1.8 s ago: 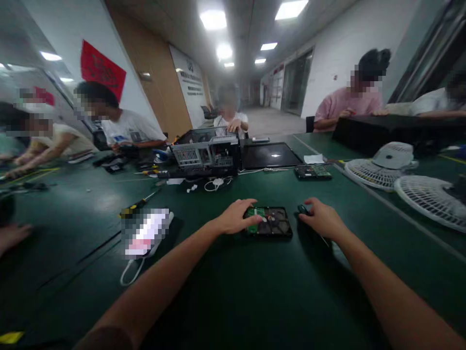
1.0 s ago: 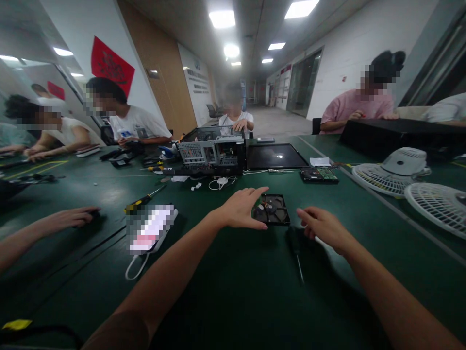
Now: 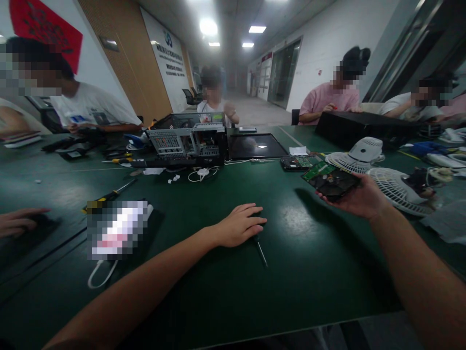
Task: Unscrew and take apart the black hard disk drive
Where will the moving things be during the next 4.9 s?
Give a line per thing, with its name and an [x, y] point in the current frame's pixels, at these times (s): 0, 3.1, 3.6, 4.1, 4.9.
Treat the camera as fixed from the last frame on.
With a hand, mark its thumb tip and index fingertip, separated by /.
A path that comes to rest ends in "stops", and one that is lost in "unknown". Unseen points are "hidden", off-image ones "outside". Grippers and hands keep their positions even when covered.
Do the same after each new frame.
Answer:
black hard disk drive: [334, 183] [250, 219] [253, 216] [249, 217] [236, 224]
green circuit board: [317, 173] [305, 181] [302, 171] [301, 164] [250, 205]
dark green-handled screwdriver: [257, 241] [275, 186] [301, 179] [301, 178] [275, 198]
left hand: [260, 229]/[268, 221] [256, 215]/[245, 184] [263, 235]/[253, 191] [254, 236]/[250, 192] [248, 192]/[251, 192]
right hand: [350, 172]/[325, 175] [274, 179]/[271, 182] [292, 181]/[305, 177] [293, 177]/[304, 175] [259, 196]/[259, 184]

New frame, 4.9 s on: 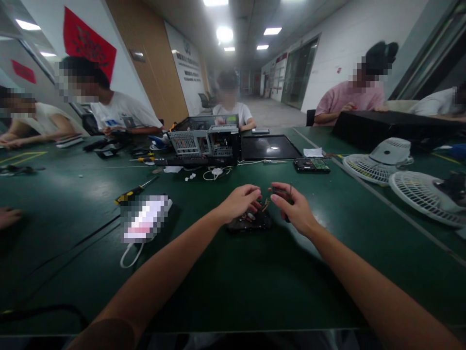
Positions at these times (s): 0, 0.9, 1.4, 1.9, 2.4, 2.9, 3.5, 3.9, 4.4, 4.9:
green circuit board: [264, 203] [261, 210] [260, 213] stops
dark green-handled screwdriver: [288, 198] [287, 203] [283, 204] [289, 203] [312, 195] [322, 193] [311, 190] [310, 191] [312, 191] [296, 195]
left hand: [261, 191]/[264, 191] [265, 210]/[265, 201] [263, 212]/[264, 198] [263, 212]/[262, 197] [260, 220]/[265, 209] [264, 223]/[265, 201] [268, 221]/[268, 199] [269, 220]/[265, 199] [265, 222]/[264, 197] [264, 240]/[260, 201]
right hand: [273, 195]/[273, 184] [268, 209]/[268, 201] [267, 212]/[266, 203] [273, 207]/[273, 202] [303, 191]/[302, 193] [313, 194]/[315, 193] [312, 190]/[315, 191] [310, 190]/[313, 192] [310, 192]/[313, 193] [290, 199]/[290, 199]

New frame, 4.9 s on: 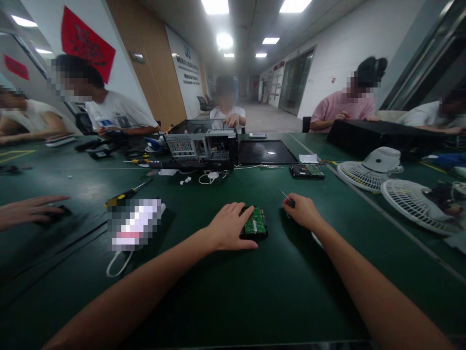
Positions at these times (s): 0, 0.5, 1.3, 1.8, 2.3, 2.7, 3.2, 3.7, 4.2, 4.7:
green circuit board: [256, 222] [254, 223] [262, 227] [264, 221] stops
dark green-handled screwdriver: [291, 201] [280, 205] [275, 207] [274, 207] [275, 207] [284, 201] [283, 198] [284, 192] stops
left hand: [258, 247]/[255, 207] [248, 239]/[244, 207] [250, 243]/[252, 212] [271, 249]/[274, 239] [275, 253]/[280, 237] [273, 254]/[278, 239] [267, 242]/[275, 233] stops
right hand: [285, 205]/[285, 204] [271, 209]/[271, 208] [269, 209]/[266, 209] [267, 210]/[267, 212] [266, 212]/[266, 211] [275, 203]/[275, 201] [280, 197]/[284, 188] [281, 190]/[285, 179] [279, 191]/[281, 183] [285, 186]/[288, 182]

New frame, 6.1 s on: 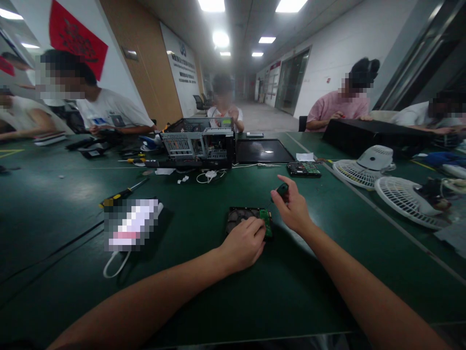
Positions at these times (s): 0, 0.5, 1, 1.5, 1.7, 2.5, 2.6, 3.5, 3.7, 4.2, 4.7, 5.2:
left hand: [264, 240]/[268, 229] [263, 230]/[267, 220] stops

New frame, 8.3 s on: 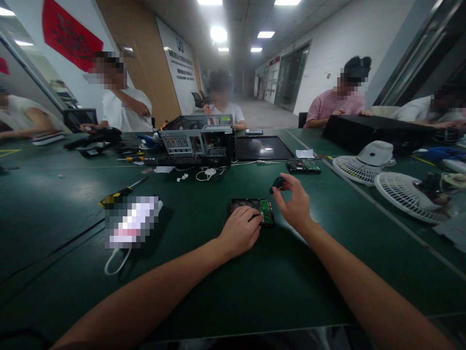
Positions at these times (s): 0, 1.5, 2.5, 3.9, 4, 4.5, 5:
dark green-handled screwdriver: [277, 185] [275, 183] [278, 184] [318, 188] [312, 189] [280, 197] [279, 202]
left hand: [260, 226]/[265, 218] [261, 226]/[265, 219] [264, 222]/[263, 216] [257, 191]/[254, 194] [262, 197]/[258, 197] [257, 204]/[256, 193] [260, 232]/[264, 215]
right hand: [275, 189]/[282, 174] [274, 189]/[278, 174] [274, 187]/[285, 173] [314, 189]/[318, 190] [307, 189]/[311, 191] [272, 200]/[273, 203] [269, 210]/[270, 210]

